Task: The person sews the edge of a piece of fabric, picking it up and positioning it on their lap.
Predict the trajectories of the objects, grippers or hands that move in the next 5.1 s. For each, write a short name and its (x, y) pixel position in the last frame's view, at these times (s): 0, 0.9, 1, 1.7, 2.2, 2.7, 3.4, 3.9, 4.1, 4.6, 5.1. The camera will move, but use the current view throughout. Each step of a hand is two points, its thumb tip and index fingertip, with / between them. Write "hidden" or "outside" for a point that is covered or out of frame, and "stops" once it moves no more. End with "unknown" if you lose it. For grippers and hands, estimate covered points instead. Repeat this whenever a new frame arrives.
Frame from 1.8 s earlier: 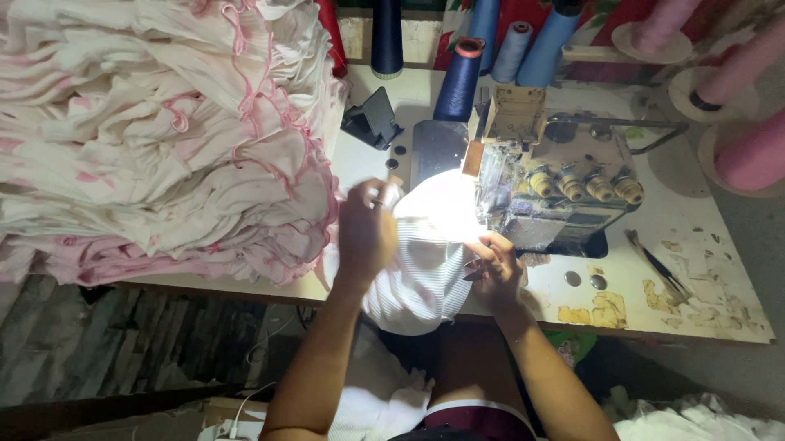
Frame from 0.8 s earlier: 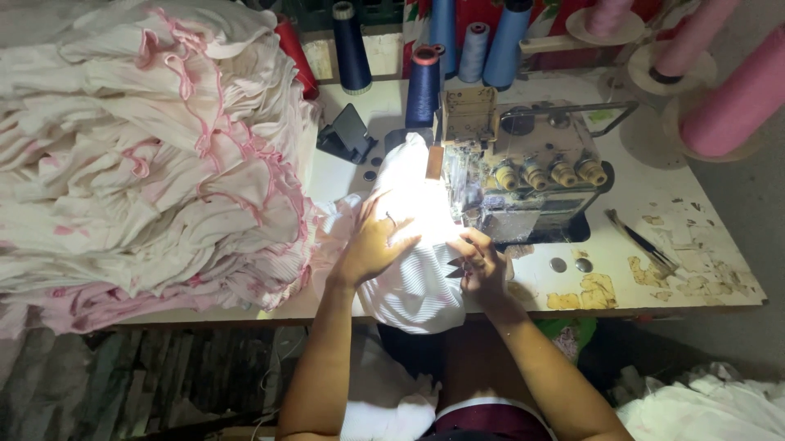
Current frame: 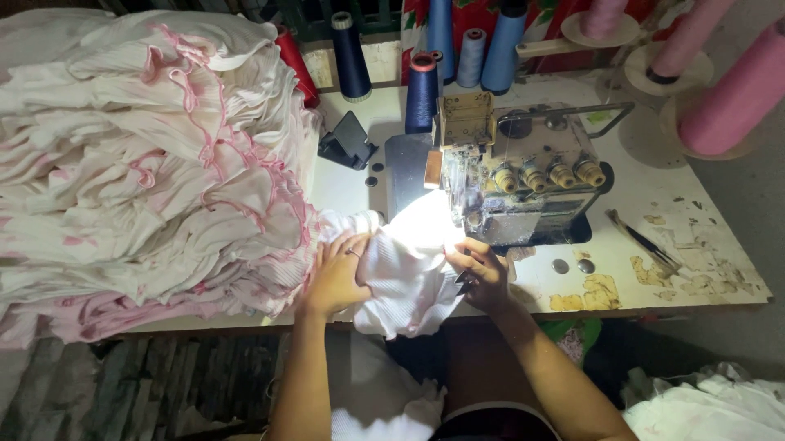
white ribbed garment with pink print: (402, 263) (393, 248) (394, 244) (406, 251) (404, 271) (398, 259) (401, 256) (406, 249) (405, 248) (405, 243) (403, 233)
left hand: (370, 292)/(368, 240) (326, 239)/(322, 231) (329, 258)/(310, 226) (349, 250)/(348, 248) (364, 311)/(374, 245) (359, 255)/(337, 235) (357, 260)/(343, 250) (361, 265)/(344, 252) (361, 264)/(344, 251) (356, 259)/(338, 243) (350, 263)/(332, 238)

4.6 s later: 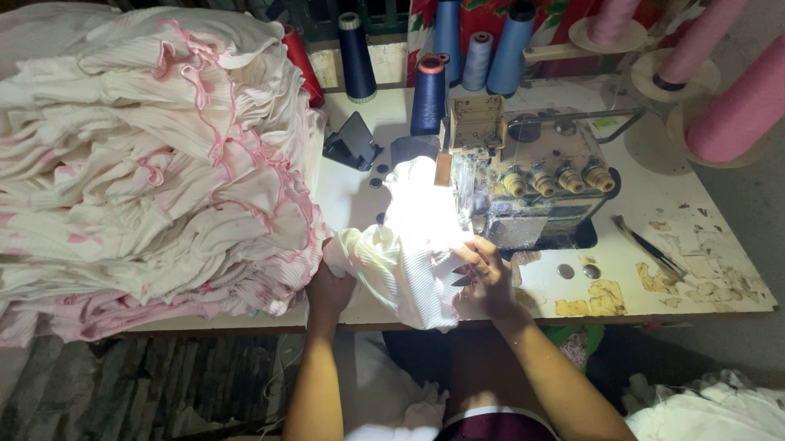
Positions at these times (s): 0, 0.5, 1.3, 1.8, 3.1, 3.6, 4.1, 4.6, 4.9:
white ribbed garment with pink print: (408, 245) (407, 235) (390, 219) (388, 211) (366, 221) (372, 254) (366, 280) (363, 285) (333, 188)
small metal thread snips: (466, 276) (466, 272) (472, 275) (475, 271) (483, 217) (479, 245) (461, 270) stops
left hand: (359, 260)/(341, 244) (353, 264)/(335, 239) (456, 266)/(445, 244) (452, 243)/(430, 231) (410, 221)/(400, 212) (418, 289)/(417, 284) (319, 257)/(317, 253) (331, 224)/(330, 231) (278, 213)/(273, 205)
right hand: (453, 262)/(448, 250) (454, 261)/(451, 247) (454, 261)/(461, 254) (459, 250)/(464, 245) (474, 231)/(503, 214) (470, 253)/(477, 258) (473, 281)/(471, 265) (461, 281)/(469, 280) (478, 278)/(471, 272)

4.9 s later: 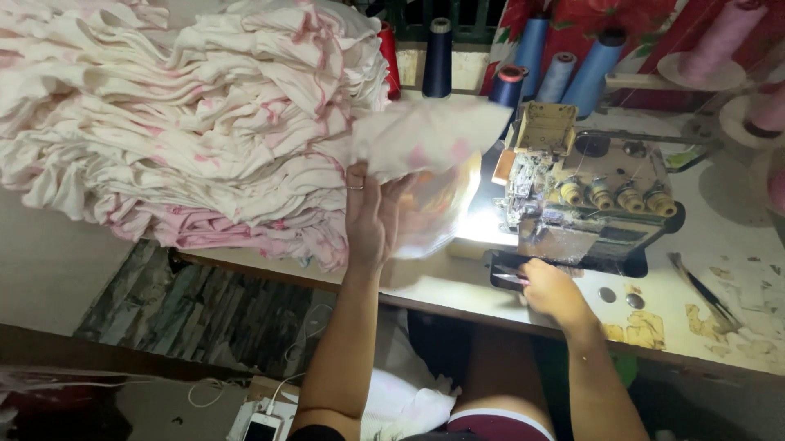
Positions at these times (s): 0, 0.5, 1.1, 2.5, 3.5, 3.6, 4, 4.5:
white ribbed garment with pink print: (427, 165) (411, 206) (413, 211) (409, 246) (480, 256) (484, 255) stops
small metal thread snips: (512, 279) (496, 273) (462, 255) (487, 244) (549, 233) (551, 232) (560, 232) (560, 234)
left hand: (374, 178)/(371, 170) (409, 248)/(399, 230) (375, 207)/(389, 199) (357, 207)/(365, 192) (513, 222)/(493, 202) (503, 199)/(503, 194) (515, 197)/(509, 194) (499, 202)/(509, 184)
right hand: (534, 289)/(526, 282) (489, 271)/(469, 265) (438, 258)/(442, 232) (453, 244)/(459, 239) (524, 234)/(533, 233) (525, 233)/(534, 232) (532, 234)/(539, 232) (538, 237)/(544, 231)

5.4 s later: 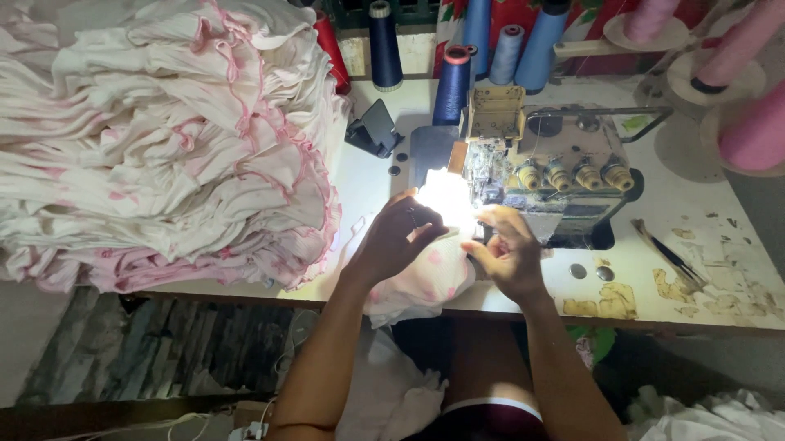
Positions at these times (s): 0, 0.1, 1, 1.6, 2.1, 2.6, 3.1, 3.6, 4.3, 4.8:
white ribbed garment with pink print: (432, 257) (432, 260) (418, 218) (395, 216) (399, 215) (400, 210) (428, 205) (410, 218) (409, 215) (419, 222)
small metal thread snips: (495, 244) (479, 238) (479, 260) (497, 266) (499, 274) (499, 270) (500, 261) (483, 295) (490, 280) (501, 259)
left hand: (446, 229)/(442, 222) (455, 235)/(455, 226) (450, 256)/(447, 215) (445, 244)/(453, 231) (445, 232)/(451, 229) (454, 217)/(449, 226) (469, 229)/(443, 213) (479, 237)/(477, 231) (454, 215)/(445, 219) (465, 273)/(462, 272)
right hand: (463, 243)/(476, 219) (450, 237)/(458, 220) (458, 244)/(459, 244) (480, 249)/(478, 247) (487, 256)/(486, 253) (481, 253)/(484, 247) (485, 241)/(487, 232) (461, 270)/(472, 272) (470, 259)/(476, 257) (488, 246)/(490, 241)

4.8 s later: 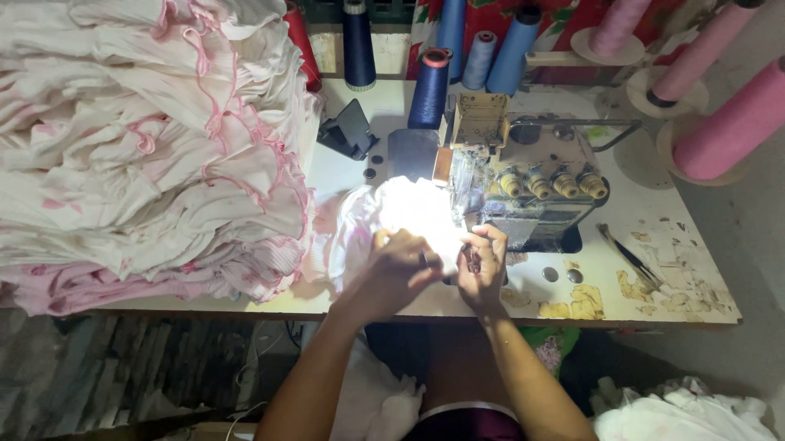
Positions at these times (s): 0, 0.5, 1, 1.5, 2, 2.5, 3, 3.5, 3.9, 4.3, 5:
white ribbed garment with pink print: (392, 223) (392, 226) (383, 220) (378, 220) (380, 224) (391, 225) (384, 236) (382, 228) (384, 224) (374, 240) (367, 238)
small metal thread snips: (472, 258) (471, 273) (451, 289) (457, 275) (462, 281) (460, 278) (466, 267) (462, 277) (465, 265) stops
left hand: (439, 274)/(436, 273) (441, 287)/(439, 279) (426, 236)/(413, 239) (424, 253)/(427, 249) (430, 250)/(434, 245) (399, 234)/(389, 225) (434, 298)/(432, 293) (428, 271)/(408, 251) (401, 252)/(385, 250) (439, 287)/(438, 293) (445, 250)/(439, 251)
right hand: (460, 246)/(462, 241) (447, 261)/(454, 263) (438, 267)/(444, 268) (443, 258)/(456, 249) (433, 270)/(446, 258) (445, 256)/(440, 251) (444, 252)/(444, 246) (430, 272)/(438, 269) (442, 253)/(451, 250) (457, 252)/(451, 248) (448, 254)/(450, 250)

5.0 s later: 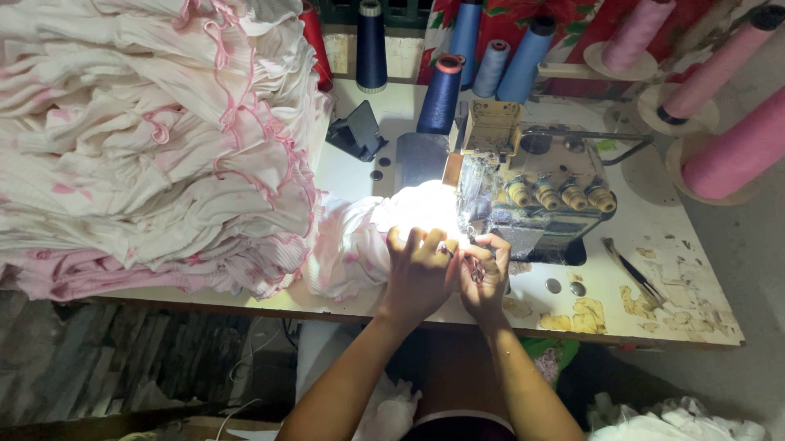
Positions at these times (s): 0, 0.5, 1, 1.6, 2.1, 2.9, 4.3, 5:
white ribbed garment with pink print: (380, 235) (375, 236) (373, 233) (372, 228) (368, 227) (376, 251) (338, 258) (372, 295)
small metal thread snips: (477, 271) (482, 271) (472, 226) (465, 211) (467, 211) (459, 283) (390, 292) (411, 256)
left hand: (459, 251)/(452, 251) (450, 216)/(443, 222) (436, 207)/(426, 196) (425, 205)/(426, 190) (422, 208)/(419, 190) (398, 247)/(389, 220) (352, 303)/(333, 272) (329, 245)/(339, 228)
right hand: (459, 256)/(461, 252) (462, 252)/(474, 251) (469, 239)/(489, 236) (473, 225)/(483, 214) (469, 227)/(484, 208) (435, 294)/(439, 282) (363, 312)/(376, 299) (369, 278)/(384, 254)

